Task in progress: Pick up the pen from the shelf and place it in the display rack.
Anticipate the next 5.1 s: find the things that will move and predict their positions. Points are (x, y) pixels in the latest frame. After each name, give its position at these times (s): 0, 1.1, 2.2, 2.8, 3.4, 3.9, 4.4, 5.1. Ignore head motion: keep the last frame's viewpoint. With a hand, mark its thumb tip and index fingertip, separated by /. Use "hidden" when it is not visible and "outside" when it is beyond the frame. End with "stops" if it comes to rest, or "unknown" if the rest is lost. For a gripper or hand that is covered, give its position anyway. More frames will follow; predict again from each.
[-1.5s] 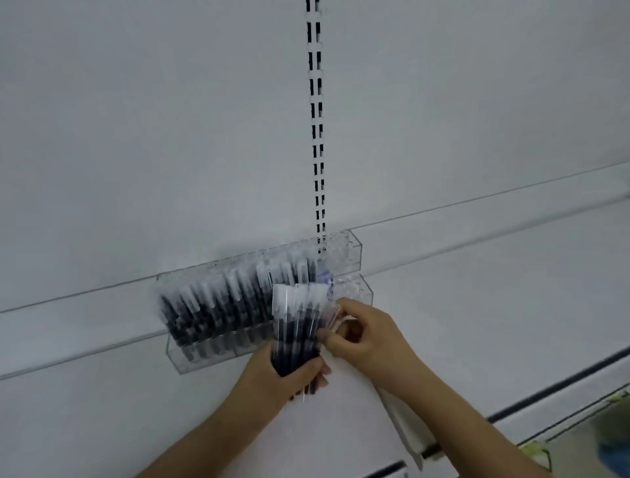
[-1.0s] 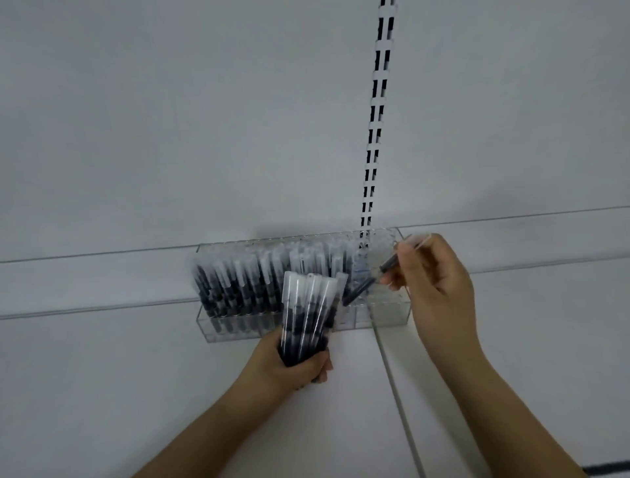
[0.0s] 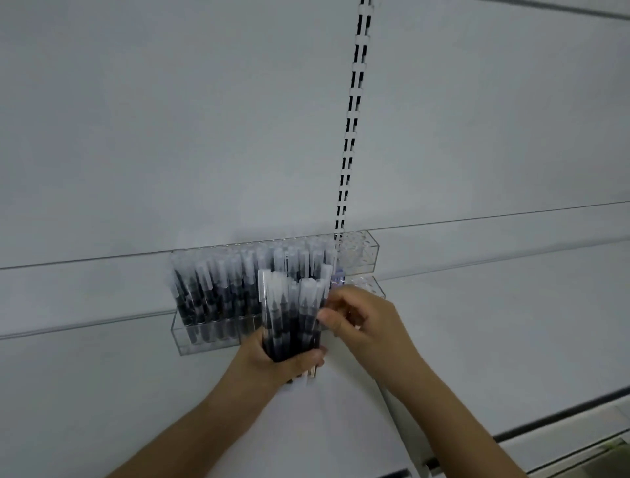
bunch of black pens: (291, 317) (283, 314) (278, 315) (279, 316) (286, 315) (281, 317) (282, 317) (296, 320)
black pen with clear cap: (321, 310) (342, 273) hidden hidden hidden hidden hidden hidden
black pen with clear cap: hidden hidden (376, 255) (340, 276) hidden hidden hidden hidden
black pen with clear cap: hidden hidden hidden hidden (307, 311) (371, 260) (339, 284) hidden
left hand: (326, 352)/(316, 341) (317, 335)/(313, 329) (306, 337)/(309, 327) (307, 332)/(310, 328) (316, 338)/(310, 337) (309, 327)/(312, 341) (309, 328)/(308, 337) (318, 342)/(320, 350)
right hand: (314, 311)/(325, 318) (336, 259)/(344, 267) (384, 241)/(384, 256) (337, 259)/(349, 274) (302, 308)/(323, 318) (382, 246)/(381, 256) (334, 273)/(347, 283) (344, 295)/(346, 309)

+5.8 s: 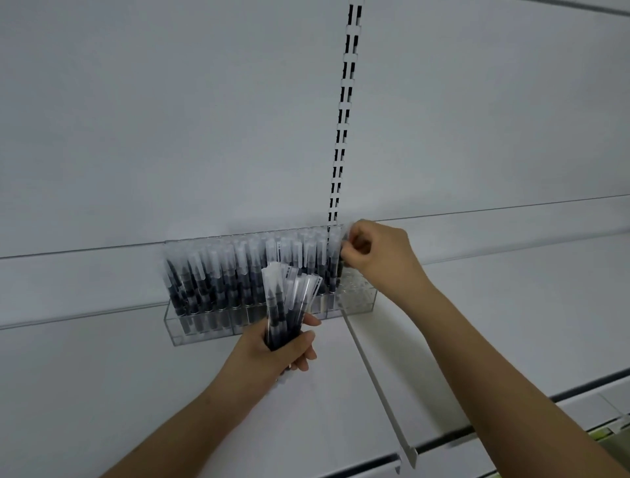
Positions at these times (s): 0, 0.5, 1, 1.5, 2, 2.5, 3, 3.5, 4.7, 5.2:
black pen with clear cap: hidden hidden (312, 306) (363, 246) (343, 260) hidden hidden hidden hidden hidden
black pen with clear cap: hidden hidden hidden hidden hidden (306, 309) (367, 254) (343, 274) hidden hidden
black pen with clear cap: hidden hidden hidden hidden hidden hidden hidden hidden (372, 240) (354, 257)
left hand: (309, 331)/(315, 323) (309, 331)/(316, 322) (311, 333)/(319, 331) (308, 332)/(315, 334) (309, 332)/(315, 333) (313, 332)/(317, 338) (310, 330)/(314, 333) stops
right hand: (344, 244)/(351, 249) (348, 247)/(357, 263) (331, 286)/(326, 290) (385, 224)/(381, 228) (345, 241)/(352, 253) (308, 297)/(313, 306) (384, 227)/(379, 237) (343, 256)/(348, 266) (394, 215)/(384, 227) (361, 236)/(362, 256)

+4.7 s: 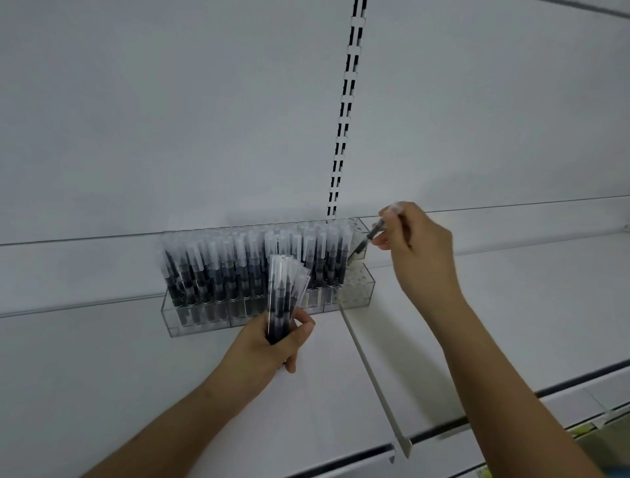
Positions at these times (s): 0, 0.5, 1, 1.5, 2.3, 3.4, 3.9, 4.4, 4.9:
black pen with clear cap: (371, 235) (352, 251) hidden hidden hidden hidden hidden hidden hidden
black pen with clear cap: hidden hidden (299, 304) (379, 244) (351, 261) hidden hidden hidden hidden
black pen with clear cap: hidden hidden hidden hidden hidden (369, 251) (354, 267) hidden hidden
black pen with clear cap: hidden hidden hidden hidden hidden hidden hidden (315, 289) (394, 234)
left hand: (309, 321)/(311, 326) (307, 322)/(309, 325) (310, 317)/(302, 338) (300, 315)/(313, 327) (300, 316)/(315, 329) (303, 317)/(317, 329) (305, 316)/(320, 330) (303, 323)/(320, 335) (312, 318)/(323, 337)
right hand: (394, 210)/(383, 221) (359, 231)/(360, 251) (299, 286)/(301, 296) (415, 211)/(414, 218) (356, 239)/(364, 246) (381, 226)/(378, 237) (353, 260)/(370, 271) (318, 283)/(320, 289) (407, 222)/(406, 227)

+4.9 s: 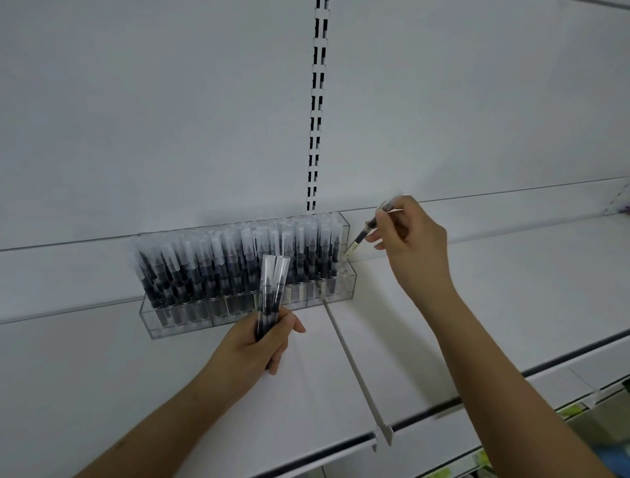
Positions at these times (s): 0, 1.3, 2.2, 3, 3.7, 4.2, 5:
bunch of black pens: (270, 300) (272, 303) (269, 295) (277, 304) (273, 303) (239, 293) hidden
black pen with clear cap: hidden (293, 296) (285, 290) (381, 233) (346, 252) (345, 245) (345, 245)
black pen with clear cap: hidden hidden hidden (281, 302) (278, 302) (251, 286) (141, 184)
black pen with clear cap: hidden hidden hidden (270, 302) (267, 301) (238, 293) (98, 306)
left hand: (291, 313)/(303, 331) (290, 317)/(300, 332) (285, 309)/(298, 325) (291, 318)/(304, 330) (287, 318)/(301, 330) (258, 303)/(275, 328) (91, 307)/(112, 332)
right hand: (383, 213)/(383, 218) (347, 237)/(344, 245) (349, 253)/(353, 261) (405, 210)/(392, 224) (347, 242)/(359, 260) (251, 273)/(256, 282) (128, 152)/(129, 156)

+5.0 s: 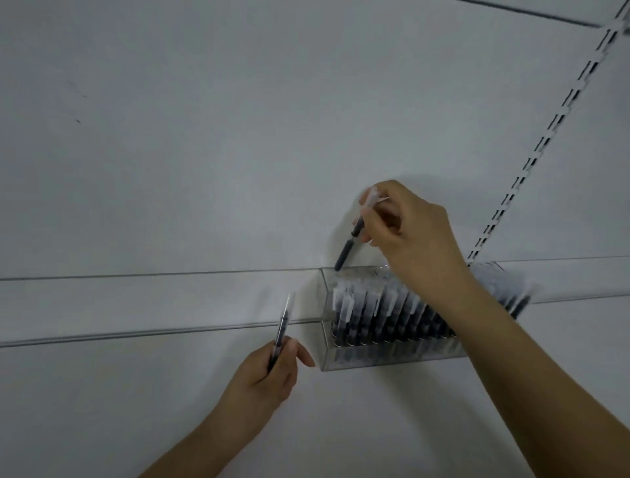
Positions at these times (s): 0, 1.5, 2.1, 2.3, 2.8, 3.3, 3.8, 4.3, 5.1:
black pen with clear cap: (356, 231) (336, 253) stops
black pen with clear cap: (281, 333) (366, 225) (342, 251) (342, 251) (343, 257) stops
left hand: (294, 340)/(309, 366) (298, 368)/(290, 342) (298, 368)/(290, 339) (299, 367)/(290, 337) (301, 367)/(294, 332) (49, 440)/(67, 394) unknown
right hand: (367, 204)/(363, 208) (378, 191)/(384, 197) (332, 214)/(348, 226) (332, 217)/(347, 231) (350, 192)/(354, 204) outside unknown

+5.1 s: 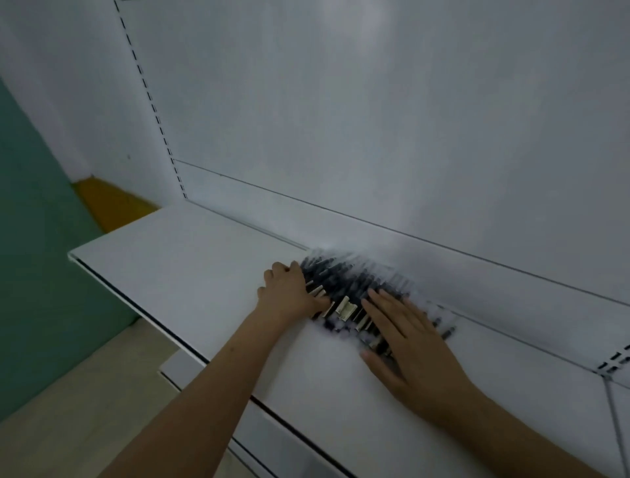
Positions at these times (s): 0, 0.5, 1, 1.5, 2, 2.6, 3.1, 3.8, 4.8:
bunch of black pens: (317, 270) (319, 263) (293, 265) (450, 351) outside hidden hidden hidden hidden
left hand: (329, 299)/(296, 265) (307, 284)/(300, 278) (311, 289)/(307, 291) (486, 394)/(492, 394) outside unknown
right hand: (361, 347)/(363, 298) (364, 345)/(365, 296) (367, 341)/(368, 294) (613, 369)/outside unknown

